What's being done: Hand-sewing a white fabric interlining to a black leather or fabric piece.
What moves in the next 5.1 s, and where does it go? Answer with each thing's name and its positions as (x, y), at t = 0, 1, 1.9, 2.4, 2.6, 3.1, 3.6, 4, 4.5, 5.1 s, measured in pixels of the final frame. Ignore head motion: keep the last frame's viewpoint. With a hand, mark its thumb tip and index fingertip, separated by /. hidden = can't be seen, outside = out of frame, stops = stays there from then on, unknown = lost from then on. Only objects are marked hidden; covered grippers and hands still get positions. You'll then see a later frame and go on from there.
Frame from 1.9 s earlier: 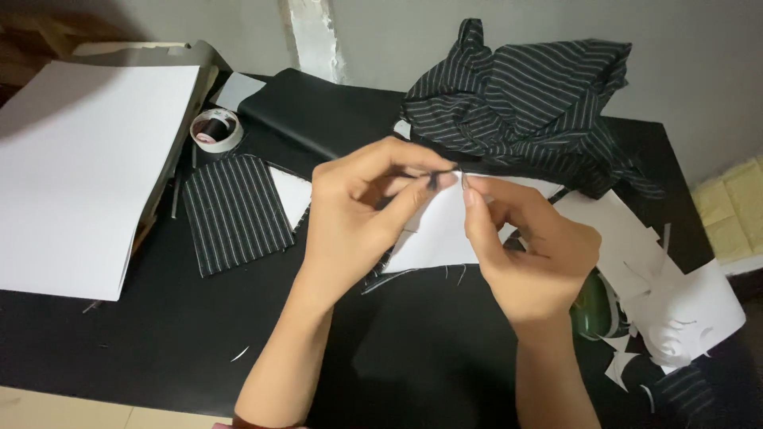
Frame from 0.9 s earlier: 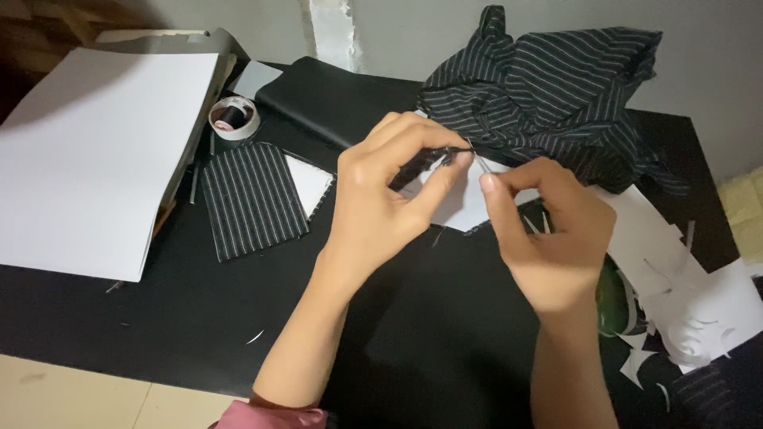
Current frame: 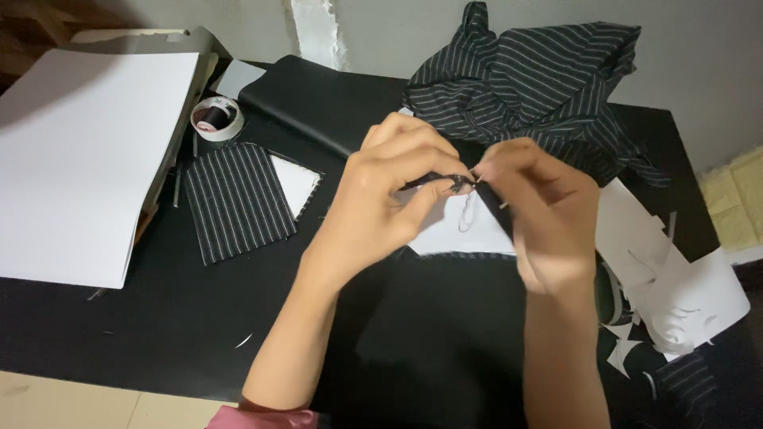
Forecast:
pinstriped fabric piece with white interlining: (458, 224) (432, 257) (427, 265) (412, 284) (408, 284) (425, 285) (437, 261) (436, 234) (394, 137) (447, 212)
sewing needle with black thread: (476, 181) hidden (452, 215) (448, 225) (446, 219) (463, 216) (446, 213) (456, 179) (463, 173) (473, 164)
left hand: (458, 180)/(467, 187) (440, 184)/(445, 190) (445, 209)/(445, 215) (447, 217)/(448, 220) (440, 214)/(441, 214) (450, 226)/(447, 217) (449, 198)/(435, 201) (456, 172)/(451, 181) (368, 101)/(361, 104) (458, 163)/(450, 142)
right hand: (485, 168)/(484, 176) (485, 185)/(492, 184) (492, 179)/(466, 204) (472, 191)/(458, 223) (455, 196)/(458, 212) (481, 186)/(483, 207) (498, 167)/(488, 184) (475, 157)/(464, 194) (424, 240)/(421, 252) (483, 174)/(481, 175)

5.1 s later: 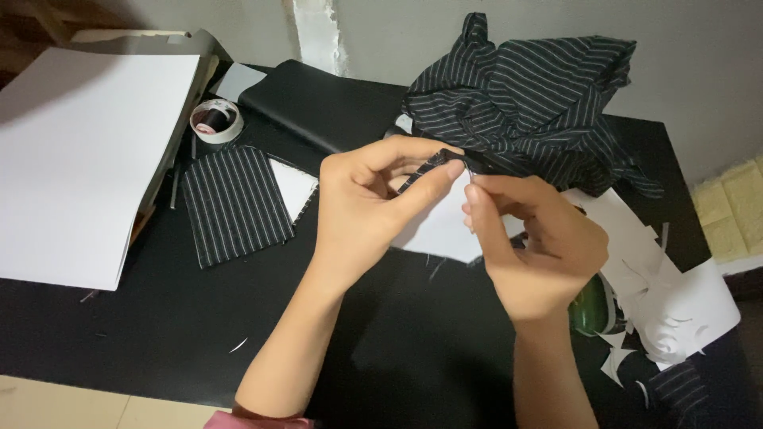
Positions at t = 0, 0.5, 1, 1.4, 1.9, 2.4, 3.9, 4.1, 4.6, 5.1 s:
pinstriped fabric piece with white interlining: (444, 222) (445, 228) (446, 230) (457, 215) (469, 230) (447, 223) (426, 271) (420, 276) (399, 278) (445, 259)
sewing needle with black thread: (470, 175) (470, 178) (471, 178) (477, 174) (471, 170) (464, 166) (449, 218) (449, 218) (446, 222) hidden
left hand: (455, 174)/(447, 153) (458, 175)/(458, 157) (458, 177)/(458, 164) (463, 181)/(475, 166) (481, 196)/(490, 178) (446, 172)/(457, 177) (435, 203)/(441, 212) (438, 202)/(444, 213) (448, 209)/(440, 219) (452, 221)/(448, 214)
right hand: (480, 185)/(478, 186) (482, 188)/(485, 180) (483, 189)/(485, 182) (488, 178)/(486, 178) (508, 165)/(520, 150) (470, 174)/(462, 182) (463, 206)/(471, 215) (464, 205)/(468, 212) (454, 209)/(458, 224) (459, 203)/(465, 205)

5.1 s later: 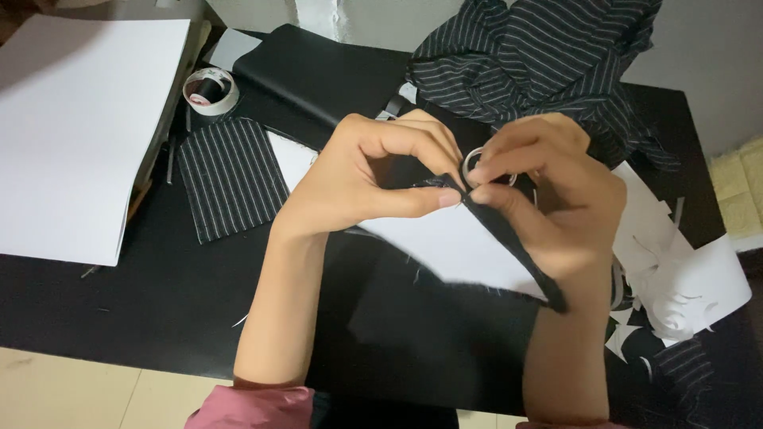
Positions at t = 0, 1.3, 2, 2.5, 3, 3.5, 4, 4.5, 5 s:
pinstriped fabric piece with white interlining: (453, 241) (407, 140) (447, 185) (446, 196) (452, 193) (459, 185) (473, 194) (458, 208) (462, 224)
sewing needle with black thread: hidden hidden (473, 139) (473, 137) (480, 135) (486, 127) (478, 135) (472, 142) (487, 148)
left hand: (461, 200)/(457, 191) (389, 78)/(380, 85) (460, 129)/(457, 108) (458, 131)/(453, 110) (469, 143)/(477, 129) (469, 137)/(478, 125) (490, 155)/(499, 147) (464, 144)/(463, 147) (470, 157)/(471, 160)
right hand: (469, 180)/(476, 182) (495, 200)/(506, 194) (488, 148)/(483, 144) (485, 148)/(484, 138) (489, 145)/(484, 144) (509, 129)/(540, 108) (519, 123)/(521, 95) (488, 141)/(472, 154) (504, 132)/(513, 162)

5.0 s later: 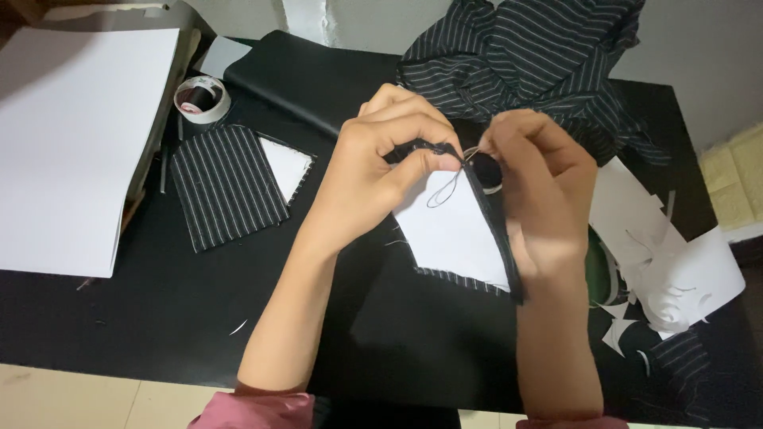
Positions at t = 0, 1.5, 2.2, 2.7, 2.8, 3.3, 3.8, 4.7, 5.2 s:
pinstriped fabric piece with white interlining: (453, 224) (428, 258) (425, 259) (431, 253) (431, 254) (389, 261) (442, 268) (439, 243) (436, 204)
sewing needle with black thread: (476, 149) (451, 191) (449, 195) (454, 189) (455, 187) (458, 190) hidden hidden (451, 140)
left hand: (459, 158)/(460, 161) (437, 184)/(442, 190) (441, 183)/(446, 192) (443, 180)/(449, 186) (445, 175)/(453, 183) (455, 179)/(461, 182) (456, 195)/(457, 185) (442, 154)/(437, 152) (447, 137)/(443, 141)
right hand: (492, 132)/(502, 161) (467, 178)/(477, 184) (471, 170)/(464, 187) (479, 158)/(469, 184) (490, 154)/(467, 182) (484, 163)/(474, 180) (468, 177)/(480, 167) (471, 150)/(468, 154) (472, 123)/(451, 152)

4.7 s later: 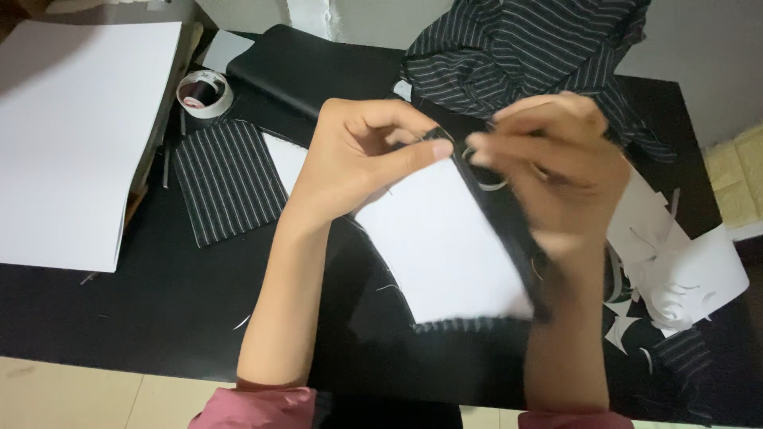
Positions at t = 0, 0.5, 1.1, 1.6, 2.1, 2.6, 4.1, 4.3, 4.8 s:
pinstriped fabric piece with white interlining: (444, 238) (440, 199) (430, 157) (450, 195) (457, 198) (458, 200) (456, 185) (453, 170) (449, 147)
sewing needle with black thread: hidden (456, 134) (468, 135) (479, 136) (479, 138) (480, 135) (481, 135) (477, 133) (466, 127)
left hand: (448, 149)/(442, 146) (453, 131)/(449, 135) (399, 86)/(394, 86) (457, 132)/(447, 110) (465, 136)/(459, 119) (463, 142)/(470, 116) (467, 147)/(482, 139) (459, 129)/(468, 126) (446, 117)/(461, 115)
right hand: (477, 145)/(474, 149) (478, 117)/(457, 147) (432, 212)/(426, 218) (485, 148)/(487, 148) (490, 144)/(492, 149) (498, 141)/(495, 143) (492, 134)/(480, 156) (481, 131)/(474, 143) (476, 136)/(473, 145)

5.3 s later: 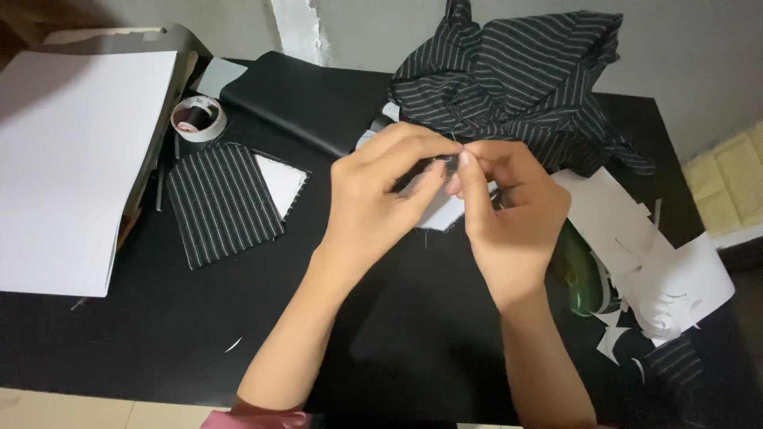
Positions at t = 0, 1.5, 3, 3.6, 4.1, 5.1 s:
pinstriped fabric piece with white interlining: (442, 205) (424, 193) (428, 250) (427, 252) (425, 254) (412, 273)
sewing needle with black thread: (457, 143) hidden (444, 187) (442, 188) (443, 191) (446, 198)
left hand: (441, 153)/(457, 155) (418, 156)/(426, 162) (430, 177)/(437, 185) (425, 175)/(437, 184) (430, 179)/(441, 186) (432, 189)/(439, 192)
right hand: (468, 153)/(461, 163) (538, 146)/(541, 141) (472, 161)/(452, 178) (496, 155)/(452, 182) (487, 156)/(453, 180) (475, 165)/(458, 194)

